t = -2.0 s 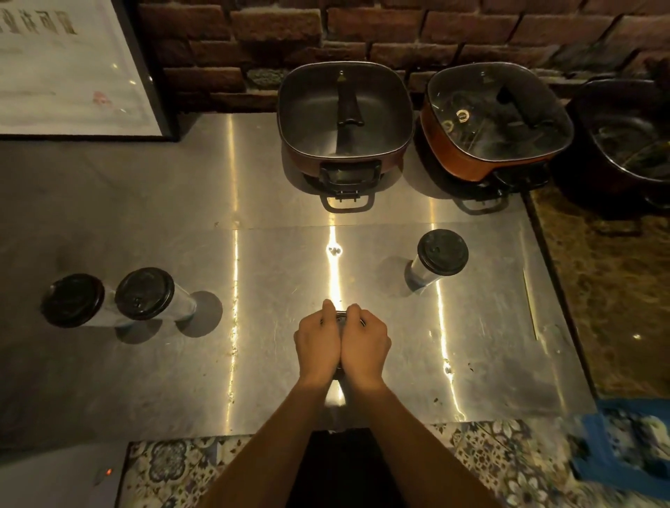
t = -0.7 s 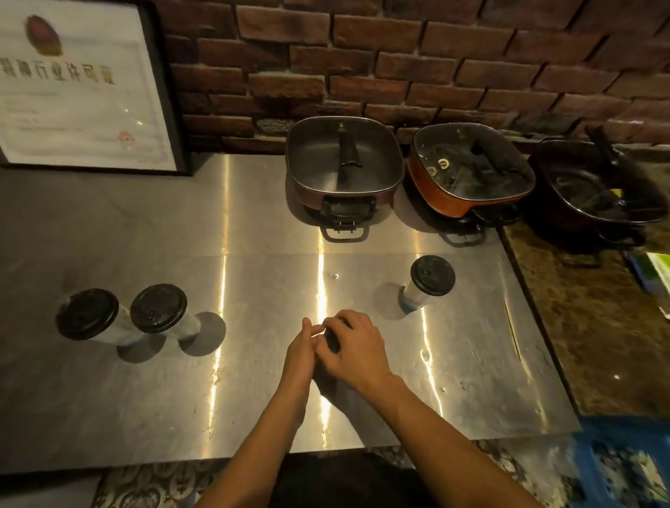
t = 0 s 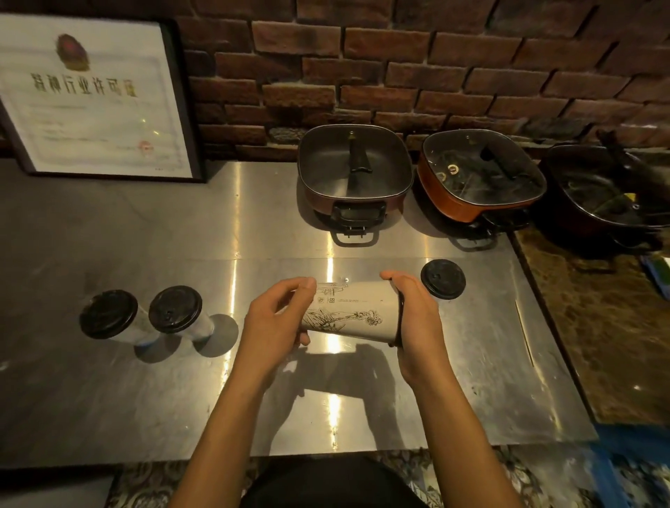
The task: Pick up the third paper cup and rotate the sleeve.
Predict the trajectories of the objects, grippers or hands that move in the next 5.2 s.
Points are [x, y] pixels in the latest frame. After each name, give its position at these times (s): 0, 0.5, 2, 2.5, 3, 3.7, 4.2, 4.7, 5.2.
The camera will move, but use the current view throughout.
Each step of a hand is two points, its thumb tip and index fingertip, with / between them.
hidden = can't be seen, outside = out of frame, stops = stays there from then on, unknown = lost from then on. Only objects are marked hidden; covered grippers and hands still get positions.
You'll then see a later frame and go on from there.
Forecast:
white paper cup with black lid: [353, 311] [346, 307] [341, 296] [341, 300] [341, 304] [370, 324] [361, 329] [240, 338] [138, 377]
left hand: [311, 285]/[318, 284] [306, 298]/[309, 281] [301, 288]/[306, 269] [301, 281]/[311, 274] [306, 298]/[309, 279] [392, 289]/[377, 262] [350, 301]/[343, 289] [201, 341]/[215, 324] [85, 390]/[108, 364]
right hand: [392, 276]/[379, 273] [386, 275]/[375, 267] [384, 270]/[378, 253] [378, 274]/[375, 256] [381, 277]/[373, 259] [381, 303]/[362, 300] [391, 308]/[369, 300] [266, 305]/[253, 292] [139, 351]/[129, 362]

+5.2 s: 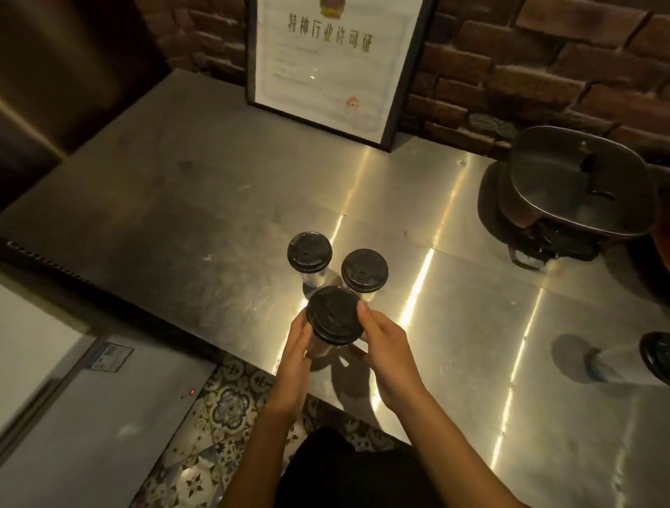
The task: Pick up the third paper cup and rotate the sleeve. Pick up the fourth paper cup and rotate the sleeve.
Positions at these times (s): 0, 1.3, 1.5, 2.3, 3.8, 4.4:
white paper cup with black lid: [332, 322] [291, 299] stops
white paper cup with black lid: [635, 361] [635, 361] [635, 361] [608, 354] [477, 358] [476, 366]
left hand: [312, 319]/[319, 302] [258, 298]/[264, 289] [260, 281]/[255, 267] [645, 342]/[638, 336] [521, 320]/[516, 340] [510, 324]/[521, 350]
right hand: [358, 304]/[343, 309] [296, 293]/[299, 287] [313, 297]/[324, 294] outside [550, 340]/[538, 341] [535, 345]/[515, 348]

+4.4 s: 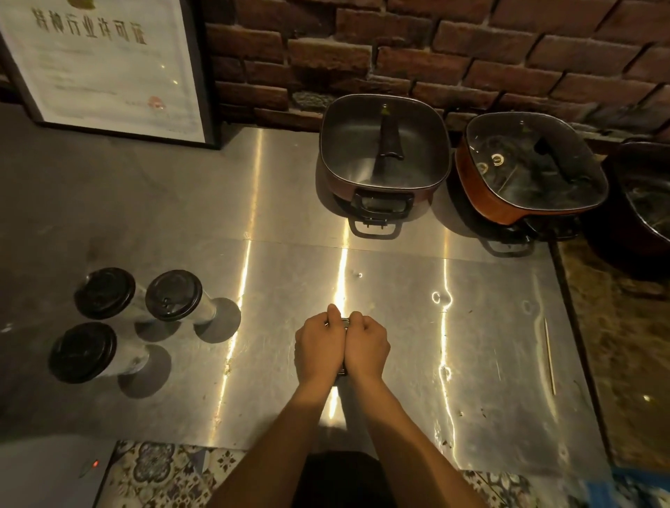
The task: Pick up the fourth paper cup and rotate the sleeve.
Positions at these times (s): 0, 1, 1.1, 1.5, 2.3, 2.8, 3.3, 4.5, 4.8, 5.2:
white paper cup with black lid: [344, 344] [333, 362] [334, 362] [340, 359] [328, 359] [323, 371] [323, 355] [354, 360] [345, 359] [351, 361]
left hand: [328, 305]/[347, 327] [299, 320]/[306, 329] [311, 310]/[320, 323] [334, 314]/[347, 345] [320, 309]/[345, 325] [298, 316]/[329, 324] [310, 322]/[332, 336] [309, 347]/[310, 306] [303, 335]/[305, 304] [308, 343]/[309, 303]
right hand: [358, 318]/[341, 327] [360, 301]/[350, 317] [362, 315]/[352, 334] [357, 332]/[343, 351] [319, 354]/[322, 323] [312, 367]/[318, 351] [311, 354]/[317, 340] [397, 306]/[380, 310] [393, 315]/[380, 300] [403, 313]/[394, 297]

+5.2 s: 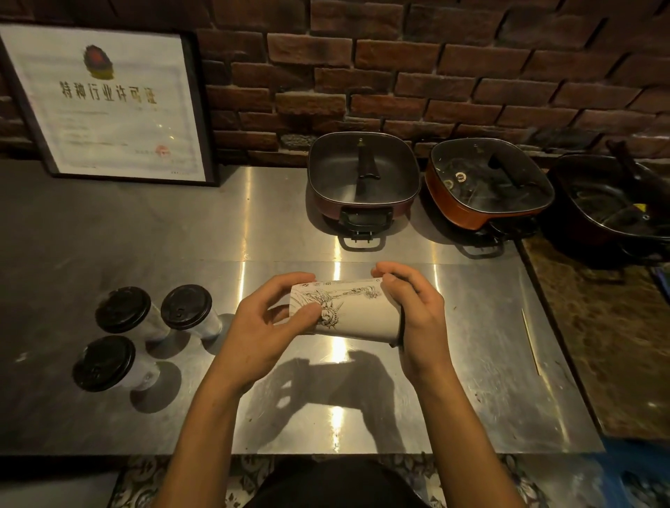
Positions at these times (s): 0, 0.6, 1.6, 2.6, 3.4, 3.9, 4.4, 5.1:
white paper cup with black lid: [348, 309] [347, 309] [344, 307] [318, 298] [270, 285] [289, 308] [256, 317] [235, 372]
left hand: [313, 306]/[311, 282] [311, 298]/[313, 279] [310, 289]/[310, 274] [285, 301]/[287, 272] [242, 267]/[237, 241] [286, 271]/[283, 247] [224, 322]/[256, 313] [205, 378]/[215, 382]
right hand: [386, 278]/[378, 266] [389, 279]/[382, 265] [382, 277]/[377, 266] [358, 268]/[353, 255] [318, 267]/[311, 245] [318, 297]/[303, 283] [256, 300]/[274, 263] [252, 359]/[250, 340]

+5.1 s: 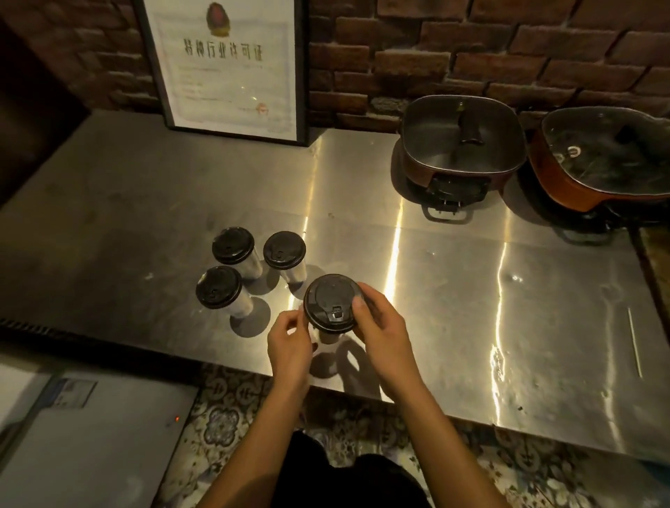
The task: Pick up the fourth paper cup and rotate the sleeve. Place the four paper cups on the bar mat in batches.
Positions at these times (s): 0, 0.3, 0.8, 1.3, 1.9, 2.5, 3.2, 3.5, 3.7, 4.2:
white paper cup with black lid: [226, 293] [226, 293] [226, 293] [226, 293] [225, 292] [257, 304] outside hidden hidden hidden
white paper cup with black lid: [333, 309] [295, 301] [271, 296] [270, 295] [270, 293] [308, 322] outside hidden hidden hidden
left hand: [303, 311]/[312, 316] [261, 300]/[278, 300] [253, 298]/[260, 295] [238, 318]/[245, 317] [239, 312]/[218, 283] [269, 330]/[257, 292] outside unknown
right hand: [354, 298]/[352, 281] [307, 297]/[311, 284] [279, 294]/[287, 285] [275, 313]/[297, 300] [250, 311]/[290, 286] [286, 330]/[330, 313] outside unknown

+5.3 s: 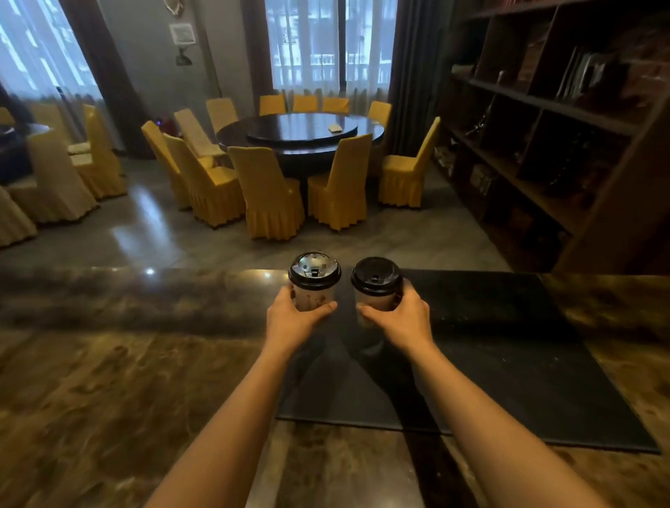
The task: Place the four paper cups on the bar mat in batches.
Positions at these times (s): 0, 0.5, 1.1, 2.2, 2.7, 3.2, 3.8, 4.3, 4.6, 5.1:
right hand: [360, 309]/[385, 281] [356, 292]/[381, 276] [358, 309]/[385, 285] unknown

